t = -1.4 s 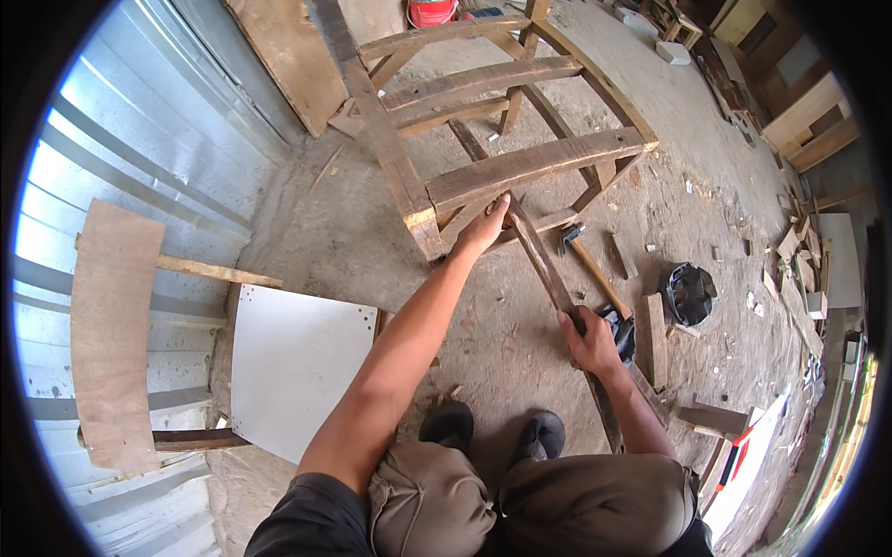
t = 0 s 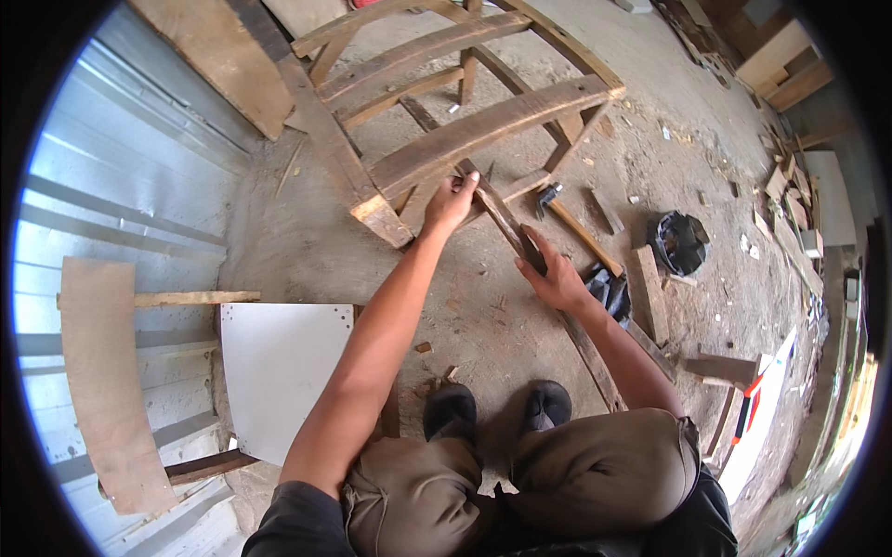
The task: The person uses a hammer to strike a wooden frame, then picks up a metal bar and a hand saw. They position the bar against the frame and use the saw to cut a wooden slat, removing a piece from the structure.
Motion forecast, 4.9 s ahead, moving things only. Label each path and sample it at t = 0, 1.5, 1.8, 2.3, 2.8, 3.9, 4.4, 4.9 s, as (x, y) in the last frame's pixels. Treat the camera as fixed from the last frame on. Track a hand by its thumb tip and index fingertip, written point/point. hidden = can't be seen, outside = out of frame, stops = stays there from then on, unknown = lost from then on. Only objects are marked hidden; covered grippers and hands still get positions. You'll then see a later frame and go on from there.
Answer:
right hand: (524, 263)/(532, 232) (522, 267)/(526, 221) (524, 268)/(526, 222) (525, 267)/(527, 222) (514, 260)/(522, 213) (506, 232)/(510, 213) (505, 231)/(509, 213) (505, 233)/(514, 201)

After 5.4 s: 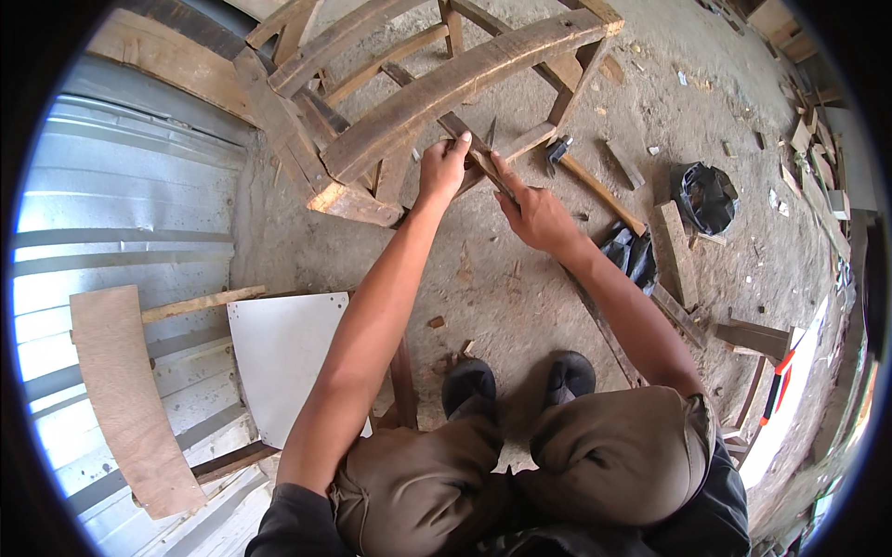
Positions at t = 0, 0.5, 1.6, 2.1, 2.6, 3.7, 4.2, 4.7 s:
long dark wooden slat: (548, 251) (553, 247) (544, 233) stops

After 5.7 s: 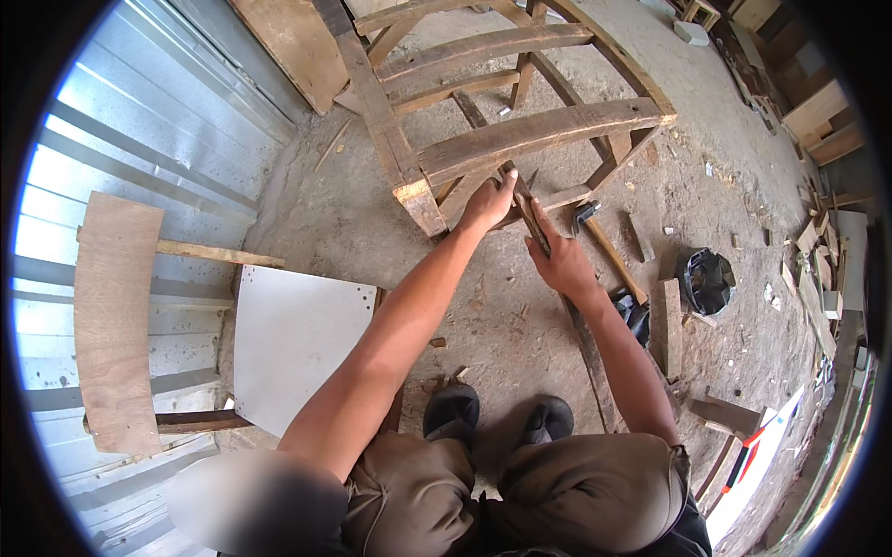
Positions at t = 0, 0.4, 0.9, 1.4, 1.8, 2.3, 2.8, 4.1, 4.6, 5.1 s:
right hand: (532, 243)/(540, 199) (539, 257)/(539, 202) (536, 258)/(538, 202) (541, 254)/(541, 199) (542, 253)/(542, 197) (545, 260)/(543, 200) (542, 257)/(538, 200) (545, 225)/(552, 234) (533, 227)/(543, 252) (530, 227)/(541, 252)

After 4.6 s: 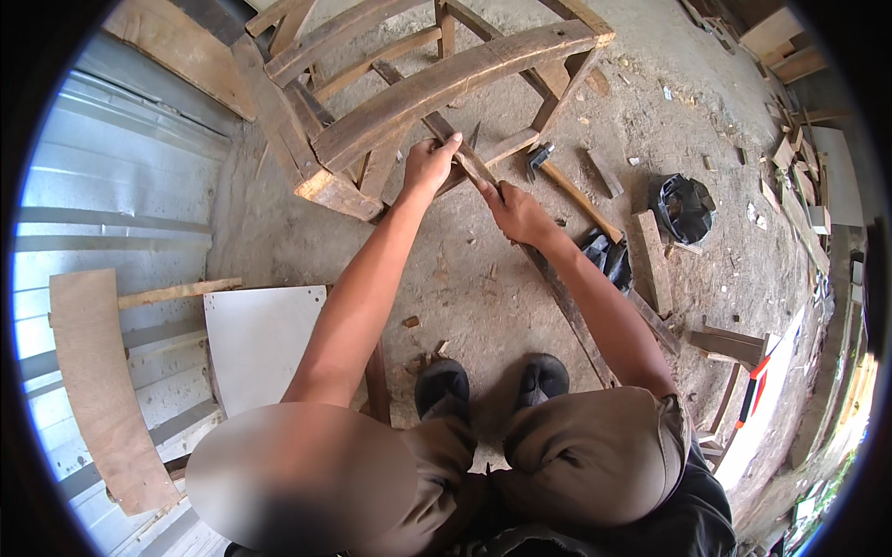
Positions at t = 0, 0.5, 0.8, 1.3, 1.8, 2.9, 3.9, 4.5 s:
long dark wooden slat: (531, 251) (528, 251) (527, 251) (519, 229) (514, 235) (567, 269) (555, 254) (571, 293)
left hand: (458, 136)/(454, 153) (457, 137)/(451, 150) (454, 137)/(450, 150) (459, 135)/(449, 149) (455, 205)/(444, 214) (449, 311)/(450, 282) (455, 177)/(474, 156) (441, 175)/(456, 152)
right hand: (481, 183)/(499, 207) (478, 185)/(496, 208) (475, 183)/(493, 207) (465, 159)/(466, 157) (459, 159)/(463, 163) (512, 199)/(513, 209) (508, 213)/(511, 192) (573, 277)/(601, 251)

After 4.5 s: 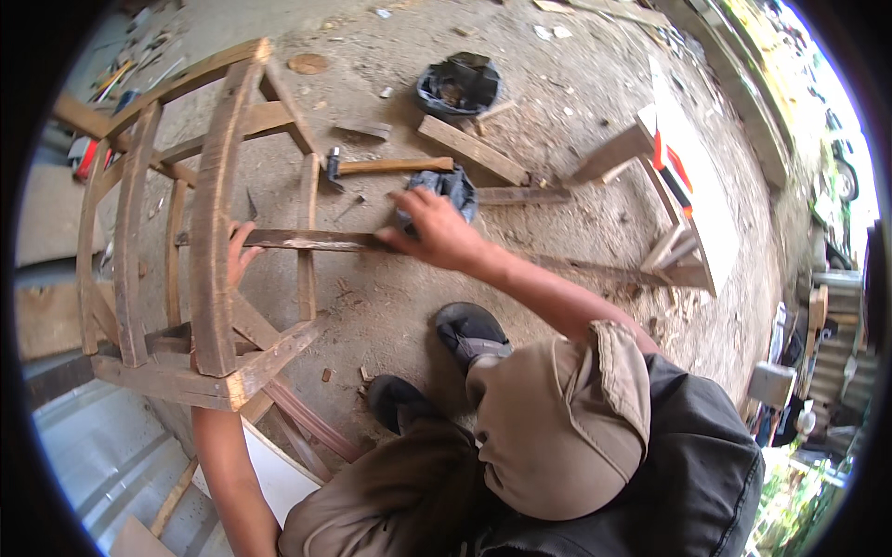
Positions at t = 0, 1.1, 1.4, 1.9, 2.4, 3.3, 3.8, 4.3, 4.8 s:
long dark wooden slat: (411, 245) (426, 246) (458, 245) (458, 246) (425, 244) (410, 213) (417, 213) (406, 219) (401, 216)
left hand: (249, 253)/(242, 227) (253, 245)/(244, 223) (245, 244)/(239, 220) (234, 245)/(230, 222) (206, 255)/(199, 231) (246, 241)/(251, 220) (283, 241)/(266, 215) (290, 242)/(283, 221) (304, 240)/(282, 221)
right hand: (384, 238)/(392, 194) (472, 263)/(500, 253) (468, 263)/(497, 253) (465, 270)/(497, 255) (465, 268)/(495, 251) (481, 222)/(504, 209) (469, 225)/(492, 209) (457, 232)/(470, 209) (464, 230)/(479, 210)

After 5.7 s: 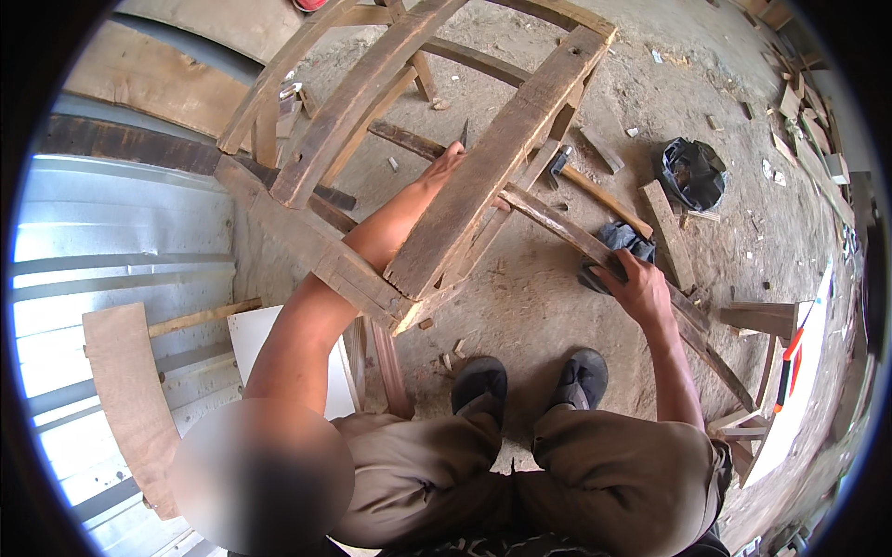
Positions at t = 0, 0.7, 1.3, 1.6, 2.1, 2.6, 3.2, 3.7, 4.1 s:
left hand: (499, 203)/(487, 169) (498, 205)/(485, 171) (493, 190)/(479, 166) (501, 198)/(492, 165) (486, 192)/(478, 169) (475, 184)/(476, 166) (460, 189)/(478, 165) (502, 188)/(486, 177) (497, 188)/(491, 180)
right hand: (597, 272)/(617, 262) (598, 268)/(615, 253) (598, 267)/(617, 254) (600, 270)/(618, 258) (596, 271)/(613, 258) (589, 265)/(611, 231) (560, 243)/(550, 206) stops

